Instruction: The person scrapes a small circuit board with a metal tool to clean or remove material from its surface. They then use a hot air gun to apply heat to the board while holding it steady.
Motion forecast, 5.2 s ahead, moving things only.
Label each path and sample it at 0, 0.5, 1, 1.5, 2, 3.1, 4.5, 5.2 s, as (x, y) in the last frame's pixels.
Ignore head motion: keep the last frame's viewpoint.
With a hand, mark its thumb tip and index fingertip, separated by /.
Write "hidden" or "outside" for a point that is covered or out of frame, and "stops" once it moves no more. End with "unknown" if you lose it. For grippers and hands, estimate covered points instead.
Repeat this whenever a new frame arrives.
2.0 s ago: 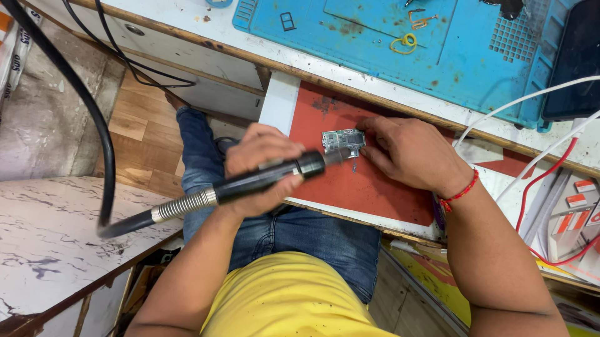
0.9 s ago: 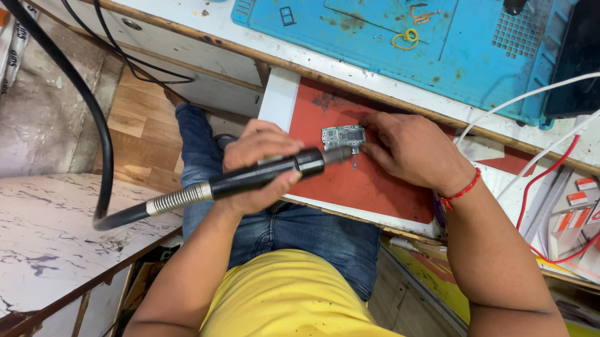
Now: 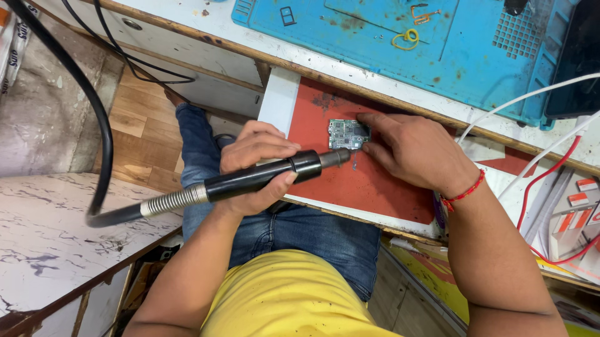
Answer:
black hot air gun handpiece: (262, 176) (256, 165) (255, 158) (265, 173) (266, 179) (263, 173) (249, 161) (250, 173)
left hand: (295, 167)/(289, 145) (290, 162)/(282, 143) (287, 158)/(282, 138) (297, 171)/(292, 149) (297, 174)/(292, 149) (295, 168)/(292, 144) (284, 157)/(277, 139) (284, 168)/(281, 148)

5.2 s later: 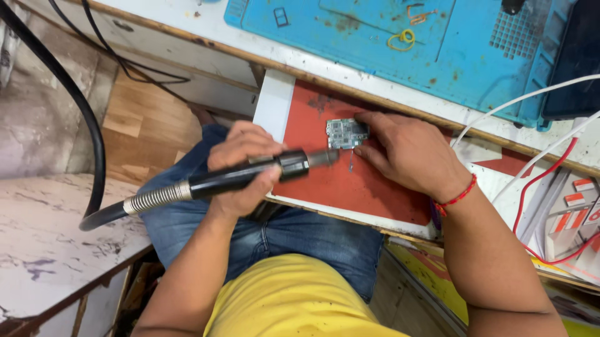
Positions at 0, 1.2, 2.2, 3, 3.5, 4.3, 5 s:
black hot air gun handpiece: (247, 175) (258, 189) (252, 177) (257, 184) (251, 174) (252, 181) (260, 174)
left hand: (282, 169)/(278, 149) (288, 176)/(283, 154) (284, 180)/(284, 155) (288, 175)/(284, 152) (287, 170)/(281, 150) (287, 173)/(281, 151) (295, 175)/(287, 149)
right hand: (360, 148)/(360, 114) (370, 138)/(364, 119) (366, 141)/(360, 118) (363, 140)/(358, 119) (364, 141)/(357, 119) (360, 151)/(353, 118) (367, 143)/(358, 119)

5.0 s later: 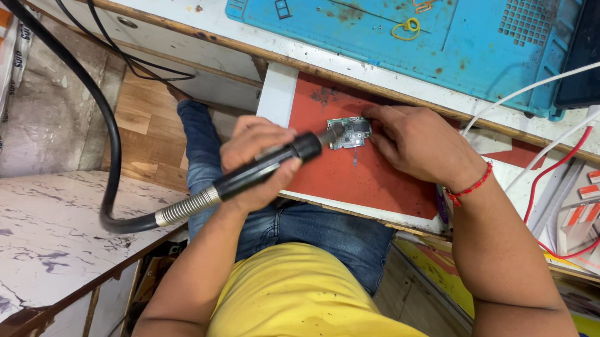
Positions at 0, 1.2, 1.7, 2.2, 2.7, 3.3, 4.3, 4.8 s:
black hot air gun handpiece: (266, 167) (268, 176) (260, 175) (259, 165) (251, 155) (262, 173) (251, 158) (311, 154)
left hand: (301, 167)/(293, 142) (299, 167)/(292, 143) (289, 161)/(282, 140) (292, 159)/(284, 139) (289, 153)/(280, 133) (293, 162)/(285, 139) (291, 157)/(280, 134) (253, 175)/(272, 149)
right hand: (374, 135)/(365, 112) (370, 136)/(368, 112) (371, 135)/(370, 112) (366, 144)/(361, 110) (366, 143)/(360, 111) (366, 145)/(361, 111) (359, 151)/(351, 111) (372, 134)/(364, 116)

